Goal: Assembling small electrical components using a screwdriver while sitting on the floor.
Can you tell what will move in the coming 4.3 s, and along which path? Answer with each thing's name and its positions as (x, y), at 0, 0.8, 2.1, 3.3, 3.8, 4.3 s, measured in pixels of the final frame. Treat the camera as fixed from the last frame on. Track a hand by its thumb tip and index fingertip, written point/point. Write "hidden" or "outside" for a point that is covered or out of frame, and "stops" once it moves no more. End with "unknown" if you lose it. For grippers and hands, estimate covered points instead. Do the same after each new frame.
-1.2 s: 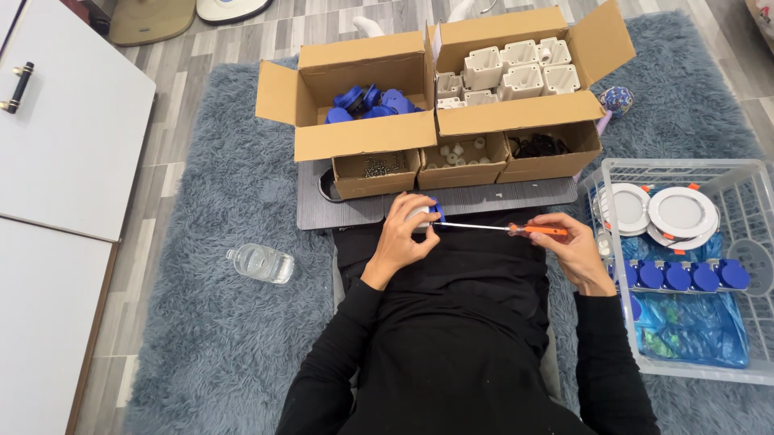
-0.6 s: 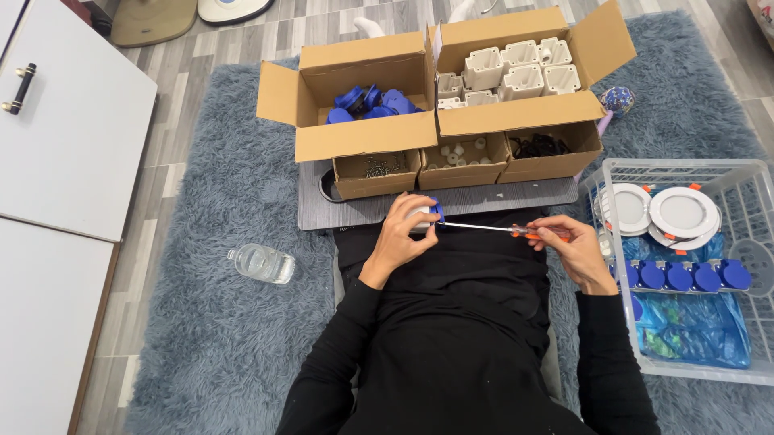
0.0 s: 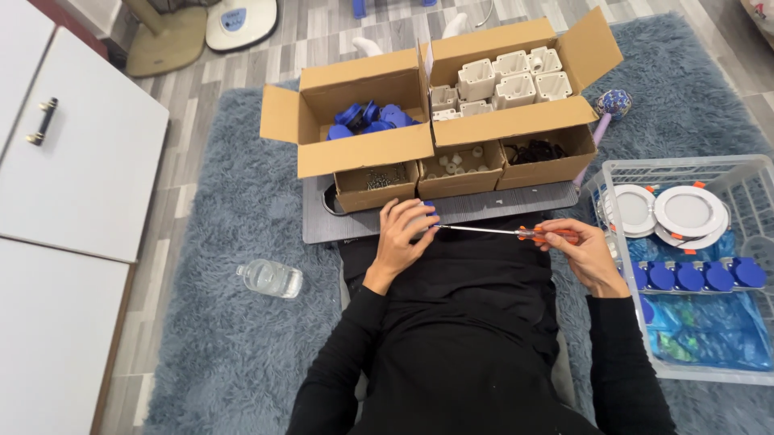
orange-handled screwdriver: (516, 232) (474, 262) (446, 279) (470, 269) (456, 271) (456, 271)
blue socket cover with black insert: (431, 214) (434, 216) (430, 217) (440, 259) (446, 259) (422, 243)
left hand: (438, 227)/(439, 219) (379, 186)/(378, 188) (437, 242)/(442, 207) (463, 276)/(439, 247) (468, 281)/(447, 251) (449, 262)/(418, 237)
right hand: (546, 235)/(544, 228) (500, 262)/(497, 254) (471, 283)/(464, 272) (475, 272)/(471, 267) (464, 254)/(457, 249) (536, 207)/(530, 209)

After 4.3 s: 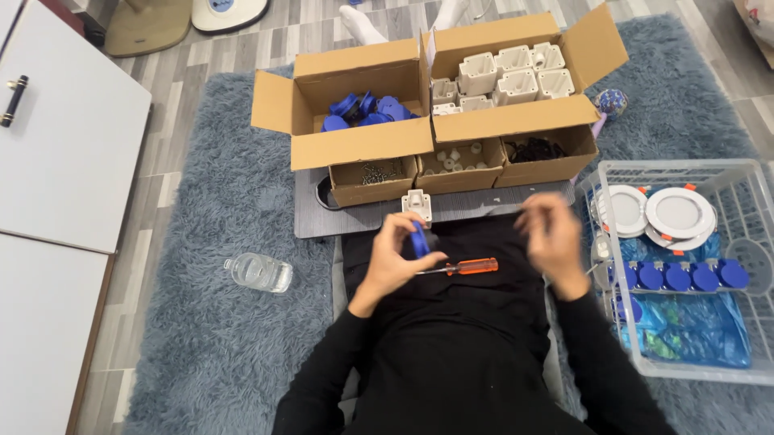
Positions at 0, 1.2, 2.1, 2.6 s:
orange-handled screwdriver: (447, 269) (460, 279) (471, 263) (468, 264)
blue socket cover with black insert: (418, 240) (388, 233) (388, 245) (387, 247)
left hand: (445, 260)/(415, 234) (361, 216)/(381, 217) (397, 232)/(399, 236) (395, 230)/(397, 240)
right hand: (535, 205)/(529, 207) (479, 289)/(478, 283) (485, 273)/(480, 263) (481, 277)/(479, 264)

